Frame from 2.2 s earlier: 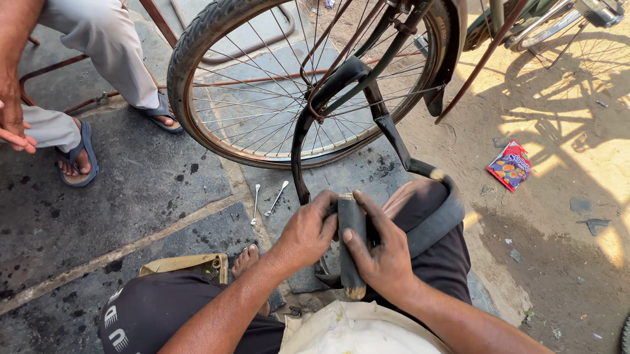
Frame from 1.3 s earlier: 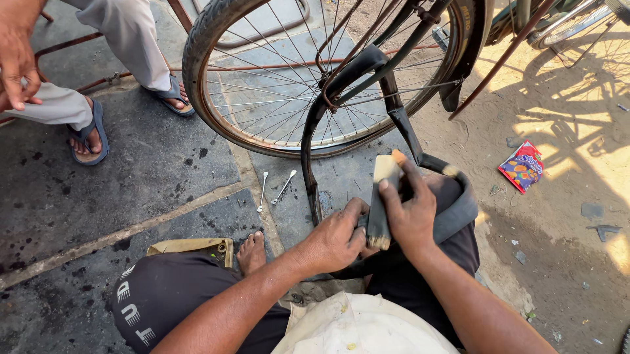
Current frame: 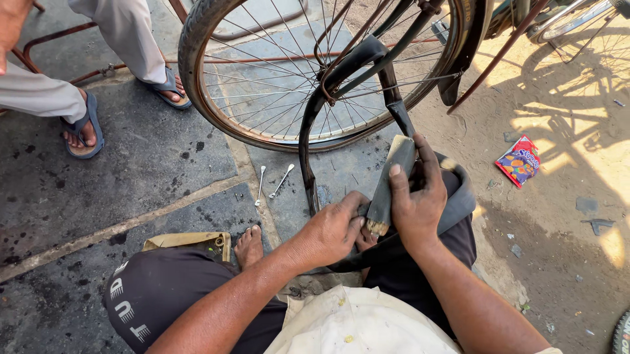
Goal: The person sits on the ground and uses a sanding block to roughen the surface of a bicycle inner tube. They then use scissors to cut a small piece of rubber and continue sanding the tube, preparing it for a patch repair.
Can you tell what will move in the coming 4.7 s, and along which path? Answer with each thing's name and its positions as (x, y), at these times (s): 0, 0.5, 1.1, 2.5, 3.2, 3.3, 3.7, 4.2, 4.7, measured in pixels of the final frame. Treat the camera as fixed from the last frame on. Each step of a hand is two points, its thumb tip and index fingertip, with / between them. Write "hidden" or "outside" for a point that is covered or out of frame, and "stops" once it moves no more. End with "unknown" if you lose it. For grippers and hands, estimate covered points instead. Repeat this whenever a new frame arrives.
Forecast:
sandpaper-wrapped wooden block: (389, 185) (363, 234) (383, 188) (362, 240) (374, 210) (356, 238) (356, 236) (382, 203) (404, 178)
small black rubber patch: (362, 209) (339, 189) (361, 214) (337, 190) (346, 200) (335, 189) (333, 197) (342, 188) (369, 190)
left hand: (357, 213)/(361, 200) (343, 209)/(349, 201) (355, 221)/(358, 202) (345, 207)/(347, 201) (347, 209)/(350, 197) (342, 209)/(344, 196) (341, 215)/(343, 199) (336, 193)/(338, 187) (353, 204)/(354, 192)
right hand: (388, 178)/(411, 146) (365, 206)/(382, 170) (378, 184)/(400, 154) (362, 210)/(378, 173) (372, 192)/(392, 159) (360, 204)/(375, 167) (360, 204)/(374, 167) (375, 199)/(394, 166) (397, 160)/(416, 135)

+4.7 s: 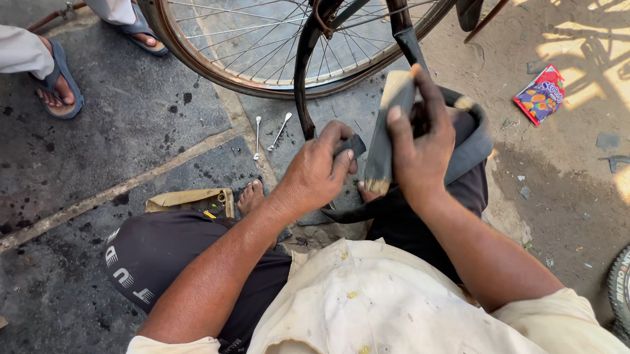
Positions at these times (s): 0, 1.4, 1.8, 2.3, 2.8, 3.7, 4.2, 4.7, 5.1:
sandpaper-wrapped wooden block: (388, 132) (339, 187) (340, 194) (356, 155) (369, 136) (347, 163) (321, 172) (338, 158) (351, 156)
small black rubber patch: (351, 147) (319, 151) (320, 153) (336, 166) (341, 169) (314, 158) (318, 163) (323, 168) (328, 173)
left hand: (334, 162)/(335, 149) (323, 162)/(328, 154) (323, 168)/(329, 160) (332, 174)/(338, 157) (335, 174)/(337, 158) (313, 166)/(321, 155) (302, 157)/(311, 142) (307, 167)/(313, 154) (328, 177)/(334, 155)
right hand: (379, 111)/(405, 78) (343, 156)/(366, 114) (347, 160)/(368, 119) (355, 142)/(378, 105) (363, 136)/(389, 99) (345, 152)/(369, 111) (323, 159)/(340, 121) (328, 150)/(347, 110) (343, 146)/(367, 109)

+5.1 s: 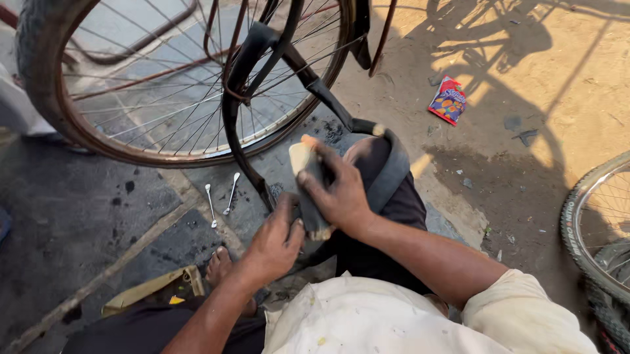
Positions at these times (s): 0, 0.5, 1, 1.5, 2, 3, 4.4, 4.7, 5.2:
sandpaper-wrapped wooden block: (310, 191) (319, 209) (311, 236) (311, 197) (322, 161) (321, 212) (319, 158) (311, 182) (320, 155)
small black rubber patch: (294, 213) (285, 191) (279, 199) (297, 201) (309, 209) (293, 201) (300, 202) stops
left hand: (295, 217)/(295, 195) (287, 207)/(282, 193) (293, 206)/(288, 193) (298, 207)/(295, 192) (303, 215)/(304, 200) (289, 216)/(295, 193) (297, 208)/(295, 189) (295, 206)/(293, 194) (296, 206)/(296, 199)
right hand: (301, 184)/(312, 147) (318, 184)/(328, 146) (309, 164)/(320, 128) (309, 185)/(317, 147) (318, 153)/(333, 121) (318, 179)/(331, 142) (315, 158)/(329, 125) (304, 170)/(315, 137) (317, 151)/(335, 121)

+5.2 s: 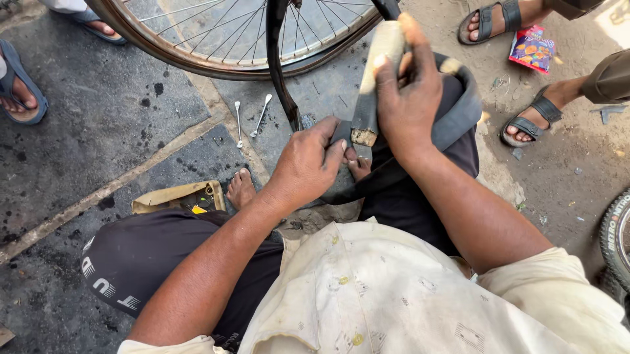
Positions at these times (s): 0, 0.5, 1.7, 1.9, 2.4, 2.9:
sandpaper-wrapped wooden block: (375, 84) (380, 104) (522, 113) (502, 122) (448, 93) (282, 140)
small black rubber patch: (342, 133) (326, 127) hidden hidden hidden (166, 161)
black bicycle inner tube: (440, 62) (440, 62) (440, 62) (417, 60) (338, 61) (314, 80)
left hand: (336, 138)/(336, 131) (325, 143)/(337, 133) (367, 159)/(364, 144) (402, 152)/(387, 136) (242, 77)/(232, 71) (161, 153)/(151, 153)
right hand: (374, 77)/(405, 42) (379, 89)/(408, 49) (545, 91)/(561, 58) (536, 98)/(547, 68) (456, 71)/(465, 27) (274, 144)/(255, 111)

